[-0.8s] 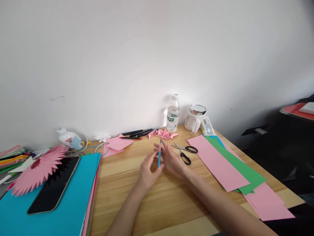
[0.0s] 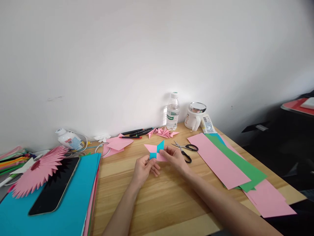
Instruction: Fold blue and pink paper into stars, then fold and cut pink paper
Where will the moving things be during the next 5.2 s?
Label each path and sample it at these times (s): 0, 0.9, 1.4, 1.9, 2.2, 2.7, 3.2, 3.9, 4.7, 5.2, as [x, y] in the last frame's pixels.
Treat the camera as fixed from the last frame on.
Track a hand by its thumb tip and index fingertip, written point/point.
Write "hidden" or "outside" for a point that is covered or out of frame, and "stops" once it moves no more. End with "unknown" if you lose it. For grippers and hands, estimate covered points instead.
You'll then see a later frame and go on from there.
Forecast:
pink and blue origami ninja star: [156, 153] [150, 159] [152, 151] [156, 153] [151, 152] [150, 157] [153, 158] [153, 158] stops
left hand: [158, 159]/[156, 163] [150, 152]/[151, 158] [149, 152]/[153, 156] [153, 155]/[157, 158] [153, 156]/[151, 150] [155, 160]/[148, 153] [158, 160]/[152, 156] [157, 160]/[150, 156] [155, 158]/[146, 154] [156, 158]/[147, 155]
right hand: [159, 151]/[161, 155] [154, 157]/[157, 162] [157, 154]/[159, 157] [162, 148]/[161, 153] [159, 152]/[156, 147] [157, 156]/[159, 154] [157, 158]/[160, 157] [158, 160]/[161, 160] [159, 160]/[160, 157] [159, 159]/[163, 158]

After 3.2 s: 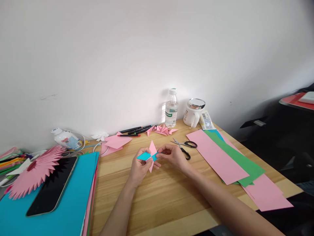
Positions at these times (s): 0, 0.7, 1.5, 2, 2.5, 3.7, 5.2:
left hand: [157, 158]/[150, 154] [155, 158]/[149, 154] [153, 156]/[144, 152] [154, 156]/[145, 153] [156, 157]/[147, 153] [156, 156]/[154, 153] [150, 151]/[151, 155]
right hand: [155, 156]/[158, 155] [156, 158]/[159, 158] [157, 158]/[158, 155] [158, 157]/[161, 155] [153, 158]/[156, 162] [155, 150]/[156, 162] [153, 153]/[152, 153]

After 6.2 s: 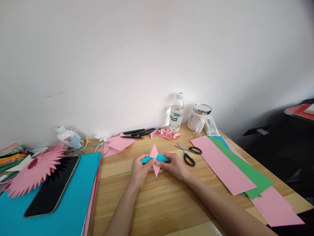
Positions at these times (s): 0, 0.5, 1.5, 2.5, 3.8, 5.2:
pink and blue origami ninja star: [155, 160] [153, 155] [158, 153] [153, 156] [203, 123] [158, 151]
left hand: [157, 160]/[153, 159] [152, 155]/[149, 153] [158, 158]/[157, 163] [140, 154]/[139, 153] [131, 147]/[136, 150] [124, 148]/[136, 148]
right hand: [157, 164]/[158, 164] [161, 154]/[155, 158] [162, 157]/[162, 158] [169, 153]/[164, 148] [195, 137]/[192, 146] [177, 149]/[182, 159]

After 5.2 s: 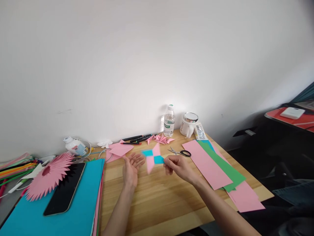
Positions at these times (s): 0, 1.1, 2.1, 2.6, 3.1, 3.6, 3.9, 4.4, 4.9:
pink and blue origami ninja star: [154, 157] [161, 167] [271, 152] [156, 164] [157, 165] [155, 171] [155, 169] [154, 168] [147, 158]
left hand: [126, 155]/[135, 154] [136, 156]/[142, 157] [134, 158]/[137, 159] [145, 160]/[154, 160] [158, 162]/[157, 165] [161, 166]/[161, 172] [160, 162]/[158, 174] [158, 162]/[156, 172] [150, 156]/[150, 171]
right hand: [168, 154]/[172, 162] [165, 156]/[170, 165] [258, 161]/[243, 161] [161, 154]/[164, 162] [160, 155]/[161, 163] [159, 159]/[156, 164] [157, 156]/[159, 164] [155, 153]/[158, 162] [151, 159]/[158, 168]

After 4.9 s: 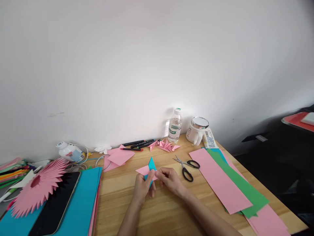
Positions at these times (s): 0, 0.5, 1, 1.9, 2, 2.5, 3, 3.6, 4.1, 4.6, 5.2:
pink and blue origami ninja star: [150, 172] [149, 172] [151, 176] [150, 180] [150, 181] [153, 185] [154, 188] [155, 186] [159, 182] [156, 177] [148, 171]
left hand: [154, 169]/[153, 187] [152, 168]/[153, 186] [148, 168]/[147, 182] [153, 171]/[154, 170] [154, 172]/[155, 173] [157, 176]/[158, 183] [159, 179]/[160, 185] [161, 178]/[162, 185] [160, 175]/[160, 187] [158, 173]/[157, 190] [151, 168]/[151, 181]
right hand: [155, 173]/[162, 183] [157, 168]/[159, 182] [152, 180]/[155, 180] [156, 172]/[155, 176] [159, 168]/[156, 169] [159, 169]/[155, 166] [161, 171]/[157, 174] [159, 169]/[158, 176] [161, 163]/[164, 173] [159, 168]/[162, 177] [158, 173]/[157, 170]

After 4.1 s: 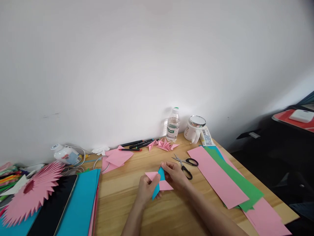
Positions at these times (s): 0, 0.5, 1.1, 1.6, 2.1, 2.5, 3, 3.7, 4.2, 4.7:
pink and blue origami ninja star: [159, 182] [156, 177] [148, 170] [148, 170] [151, 167] [150, 173] [157, 180] [161, 181] [160, 169] [159, 166]
left hand: [160, 174]/[160, 187] [158, 172]/[158, 190] [151, 168]/[151, 181] [154, 172]/[154, 185] [153, 172]/[155, 178] [150, 169]/[153, 183] [159, 176]/[158, 184] [162, 178]/[163, 183] [156, 173]/[156, 178] [154, 173]/[156, 177]
right hand: [161, 162]/[164, 172] [159, 167]/[162, 176] [158, 172]/[157, 170] [158, 170]/[156, 171] [159, 168]/[160, 173] [157, 171]/[158, 180] [159, 168]/[162, 175] [159, 160]/[163, 171] [157, 164]/[161, 164] [158, 160]/[162, 171]

